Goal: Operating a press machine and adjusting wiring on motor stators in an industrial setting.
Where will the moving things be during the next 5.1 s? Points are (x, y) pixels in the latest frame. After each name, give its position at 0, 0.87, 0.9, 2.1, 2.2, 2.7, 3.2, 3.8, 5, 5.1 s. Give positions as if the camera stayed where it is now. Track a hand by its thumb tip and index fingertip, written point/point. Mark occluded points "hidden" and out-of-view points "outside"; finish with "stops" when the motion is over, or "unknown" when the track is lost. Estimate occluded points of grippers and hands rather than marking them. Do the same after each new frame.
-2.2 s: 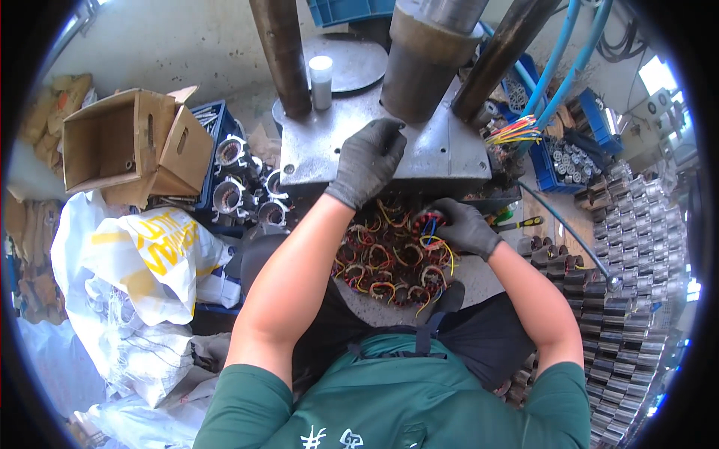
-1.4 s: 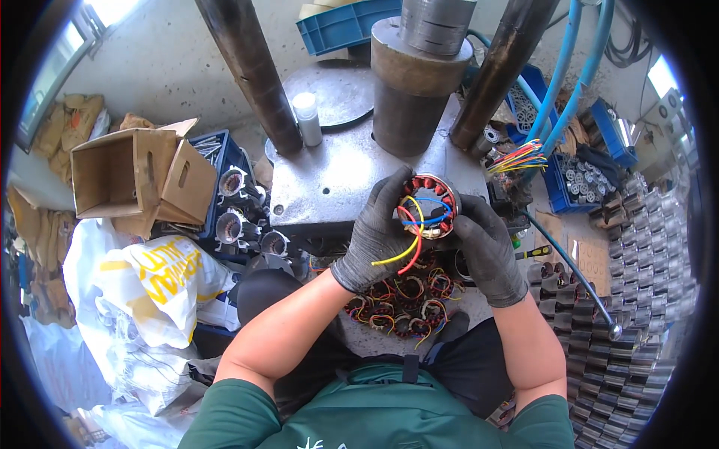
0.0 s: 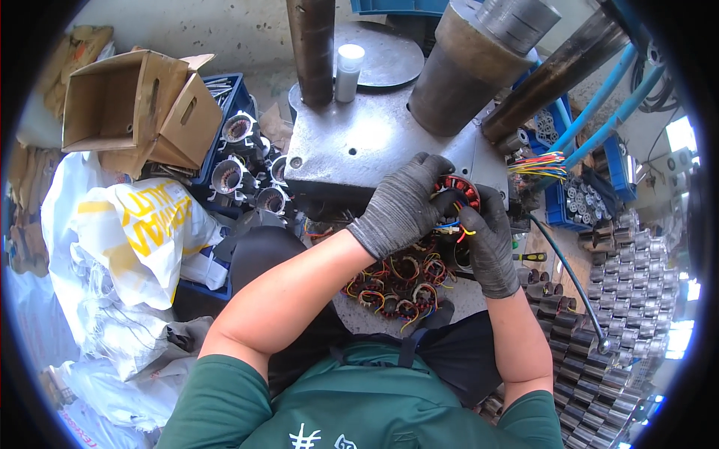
motor stator with red coils and colored wires: (456, 196) (452, 177) (448, 175) (422, 159) (426, 167) (440, 193) (442, 197) (436, 197) (434, 185) (435, 185)
thin metal rod tool: hidden hidden hidden (532, 183) (533, 185) (527, 207) (518, 229) (513, 211) (527, 216) (522, 216)
left hand: (448, 195)/(445, 166) (469, 217)/(442, 145) (469, 212)/(439, 143) (369, 134)/(445, 158) (375, 139)/(449, 164) (398, 159)/(462, 195) (410, 162)/(458, 193) (408, 163)/(455, 198) (398, 154)/(455, 193) (397, 153)/(456, 191)
right hand: (466, 210)/(464, 187) (469, 202)/(467, 179) (468, 205)/(465, 180) (522, 179)/(518, 172) (538, 186)/(533, 173) (521, 205)/(522, 189) (492, 214)/(497, 202) (498, 205)/(496, 196) (528, 212)/(525, 199) (523, 213)/(519, 200)

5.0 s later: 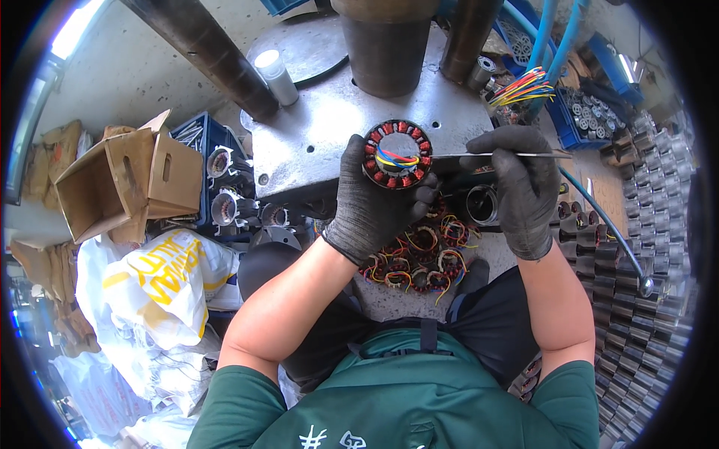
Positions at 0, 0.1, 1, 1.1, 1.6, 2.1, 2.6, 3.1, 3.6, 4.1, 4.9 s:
motor stator with red coils and colored wires: (398, 154) (398, 153) (380, 143) (375, 139) (382, 139) (378, 141) (374, 138) (378, 139) (378, 142) (360, 134) (361, 132)
thin metal rod tool: (503, 155) (497, 157) (487, 193) (491, 180) (473, 182) (460, 186) (474, 184) (469, 182) (449, 196) (456, 228) (486, 193)
left hand: (348, 136)/(425, 153) (347, 136)/(425, 151) (334, 131)/(403, 135) (323, 134)/(397, 126) (321, 136)/(402, 127) (327, 139)/(396, 123) (329, 142)/(387, 122) (319, 136)/(398, 122) (323, 135)/(393, 122) (312, 134)/(387, 122) (303, 134)/(385, 121)
right hand: (503, 150)/(494, 135) (496, 153)/(486, 139) (468, 189)/(462, 180) (483, 182)/(478, 167) (467, 178)/(458, 167) (445, 179)/(434, 169) (467, 180)/(459, 171) (457, 176)/(448, 167) (431, 191)/(424, 176) (442, 228)/(436, 217) (476, 194)/(474, 179)

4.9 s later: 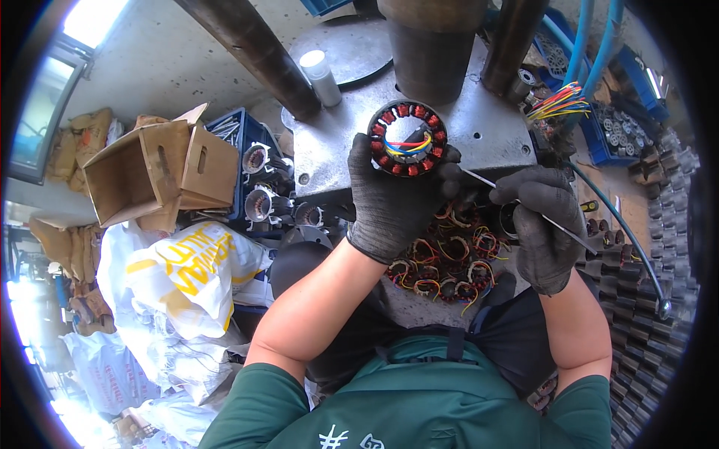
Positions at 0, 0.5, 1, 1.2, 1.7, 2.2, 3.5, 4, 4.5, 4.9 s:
motor stator with red coils and colored wires: (407, 138) (428, 147) (448, 159) (446, 160) (462, 165) (406, 137) (452, 164) (456, 165) (460, 175) (466, 179)
thin metal rod tool: (528, 208) (512, 212) (497, 212) (491, 210) (500, 233) (532, 190) (547, 173) (558, 178) (544, 165) (562, 166)
left hand: (350, 136)/(430, 129) (366, 142)/(446, 132) (398, 145)/(459, 142) (401, 151)/(460, 147) (429, 156)/(469, 150) (362, 134)/(426, 125) (471, 201)/(423, 117) (471, 199)/(431, 120) (470, 218)/(452, 137) (469, 222)/(461, 143)
right hand: (518, 208)/(519, 193) (509, 220)/(507, 199) (484, 210)/(477, 191) (476, 207)/(469, 189) (473, 222)/(468, 204) (535, 191)/(520, 174) (561, 178)/(545, 158) (590, 194)/(577, 155) (579, 171)/(561, 141) (589, 160)/(571, 133)

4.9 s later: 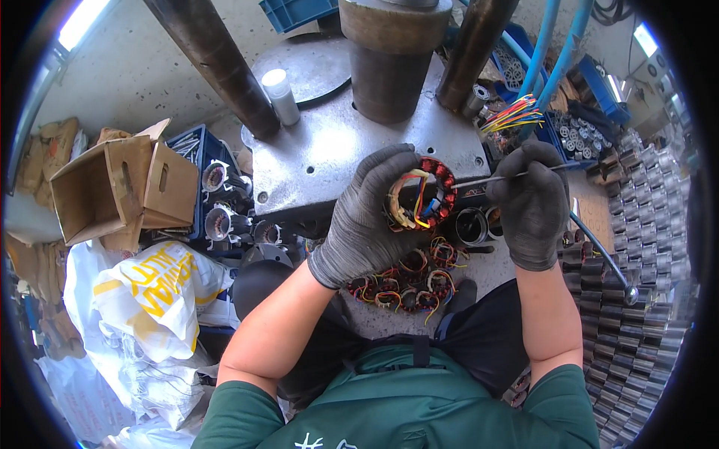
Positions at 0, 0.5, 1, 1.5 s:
motor stator with red coils and colored wires: (420, 193) (412, 188) (403, 182) (429, 88)
thin metal rod tool: (515, 175) (518, 199) (426, 127) (426, 127)
left hand: (425, 233)/(415, 160) (424, 232)/(396, 149) (416, 217)/(378, 146) (430, 129)/(413, 27)
right hand: (540, 168)/(523, 144) (513, 196)/(511, 177) (425, 183)/(426, 153) (425, 191)/(425, 158)

